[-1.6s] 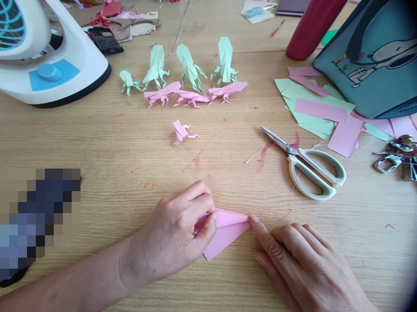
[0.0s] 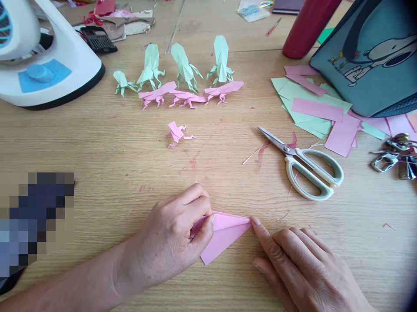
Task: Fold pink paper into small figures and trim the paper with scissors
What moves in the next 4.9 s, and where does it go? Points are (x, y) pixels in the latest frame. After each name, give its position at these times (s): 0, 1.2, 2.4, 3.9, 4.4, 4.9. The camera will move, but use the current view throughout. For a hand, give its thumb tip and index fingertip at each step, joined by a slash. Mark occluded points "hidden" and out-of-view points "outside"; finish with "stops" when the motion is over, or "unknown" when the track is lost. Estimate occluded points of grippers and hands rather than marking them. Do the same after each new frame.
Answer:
pink folded paper triangle: (220, 231) (220, 231) (221, 232) (217, 234) (213, 234) (212, 234)
left hand: (205, 213)/(203, 230) (207, 211)/(203, 228) (210, 213)/(204, 227) (208, 214)/(200, 219) (208, 213)/(196, 226) (209, 214)/(195, 222)
right hand: (258, 257)/(253, 222) (258, 259)/(251, 223) (257, 262)/(247, 222) (243, 256)/(230, 230) stops

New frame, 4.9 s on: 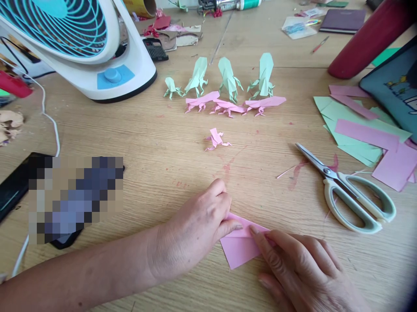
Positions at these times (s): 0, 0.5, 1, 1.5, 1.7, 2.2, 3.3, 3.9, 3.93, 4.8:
pink folded paper triangle: (240, 240) (241, 226) (235, 225) (236, 226) (237, 226) (235, 221) (242, 237) (239, 238) stops
left hand: (239, 219)/(226, 225) (239, 244)/(245, 237) (240, 274)/(250, 238) (241, 276)/(250, 239) (240, 278)/(250, 240) (251, 282)/(249, 237) (233, 266)/(237, 242) (219, 260)/(224, 248) (220, 260)/(224, 249) (221, 251)/(218, 248)
right hand: (267, 267)/(257, 237) (267, 266)/(256, 236) (266, 266)/(254, 238) (268, 268)/(253, 240) (272, 271)/(253, 243) (267, 269)/(255, 244) (282, 269)/(274, 241) (289, 267)/(285, 240) (290, 266)/(286, 240) (296, 262)/(291, 250)

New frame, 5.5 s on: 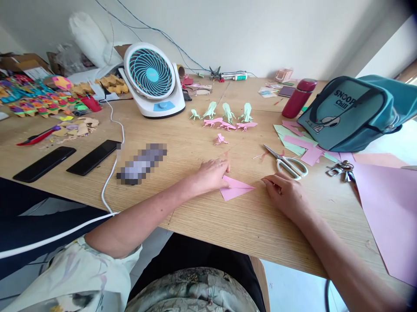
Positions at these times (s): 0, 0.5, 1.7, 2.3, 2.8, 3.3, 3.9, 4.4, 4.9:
pink folded paper triangle: (233, 188) (237, 188) (249, 148) (241, 156) (249, 153) (252, 166) (245, 165) (248, 163) (240, 169)
left hand: (229, 187)/(228, 176) (233, 184)/(236, 183) (252, 147)/(242, 152) (242, 155)/(243, 154) (246, 154)/(239, 157) (248, 162)/(246, 163) (245, 166)/(242, 163) (236, 162)/(242, 159) (239, 149)/(247, 162)
right hand: (266, 182)/(262, 185) (253, 183)/(252, 178) (237, 173)/(242, 185) (250, 164)/(247, 165) (247, 168)/(248, 167) (260, 161)/(260, 159) (249, 175)/(244, 166) (250, 174)/(249, 166) (244, 180)/(242, 175)

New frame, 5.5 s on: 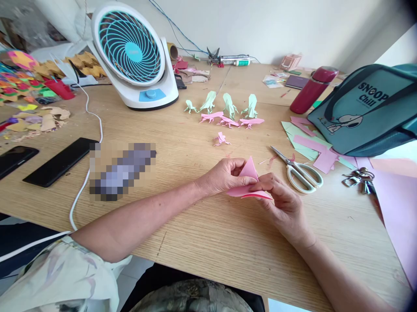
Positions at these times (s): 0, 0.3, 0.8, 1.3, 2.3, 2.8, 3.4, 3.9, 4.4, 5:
pink folded paper triangle: (248, 185) (245, 180) (252, 176) (265, 171) (262, 163) (261, 170) (240, 180) (262, 181) (267, 178) (263, 170)
left hand: (262, 182)/(254, 179) (260, 174)/(256, 169) (258, 168)/(256, 169) (249, 171)/(254, 161) (250, 167)/(247, 166) (246, 165)/(246, 163) (243, 155)/(245, 161) (259, 181)/(257, 179) (256, 182)/(258, 181) (260, 179)/(256, 177)
right hand: (255, 194)/(252, 194) (258, 190)/(252, 192) (262, 183)/(259, 186) (275, 177)/(271, 183) (278, 172)/(279, 174) (272, 180)/(273, 181) (264, 192)/(256, 191) (266, 181)/(265, 178) (266, 185)/(276, 161) (260, 185)/(259, 181)

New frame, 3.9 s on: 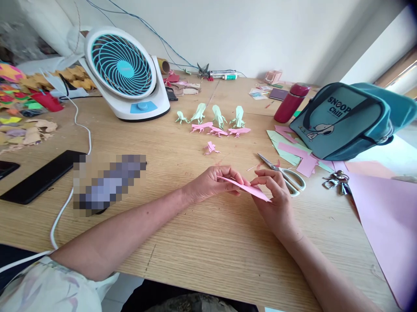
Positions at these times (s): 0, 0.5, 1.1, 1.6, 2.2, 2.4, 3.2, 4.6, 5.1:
pink folded paper triangle: (248, 188) (252, 184) (248, 178) (247, 179) (244, 183) (246, 191) (247, 202) (244, 202) (230, 187)
left hand: (244, 188)/(243, 186) (242, 189)/(244, 188) (245, 186)/(242, 184) (243, 184)/(239, 183) (243, 186)/(240, 187) (247, 192)/(244, 191) (246, 194)/(243, 196) (246, 193)/(243, 196) (242, 190)/(240, 191)
right hand: (252, 188)/(252, 185) (252, 192)/(260, 168) (247, 192)/(246, 188) (245, 191)/(247, 194) (248, 189)/(248, 190) (250, 188)/(253, 182) (249, 188)/(250, 191) (249, 188)/(249, 194) (247, 191)/(247, 197)

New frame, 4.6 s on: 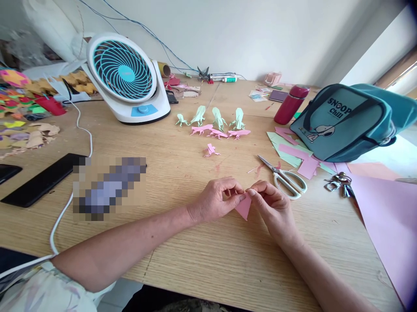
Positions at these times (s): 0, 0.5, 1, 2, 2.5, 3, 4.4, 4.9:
pink folded paper triangle: (244, 205) (230, 189) (233, 189) (242, 182) (242, 182) (240, 184) (243, 188) (238, 191)
left hand: (246, 196)/(243, 199) (242, 193)/(240, 194) (247, 195)/(242, 196) (243, 185)/(241, 178) (240, 184)/(241, 178) (241, 184)/(239, 180) (238, 190)/(243, 192) (233, 190)/(239, 188)
right hand: (249, 191)/(249, 197) (247, 194)/(247, 200) (251, 197)/(251, 202) (260, 194)/(257, 195) (260, 192)/(259, 193) (254, 184)/(254, 190) (251, 203)/(246, 205) (244, 206)/(239, 210)

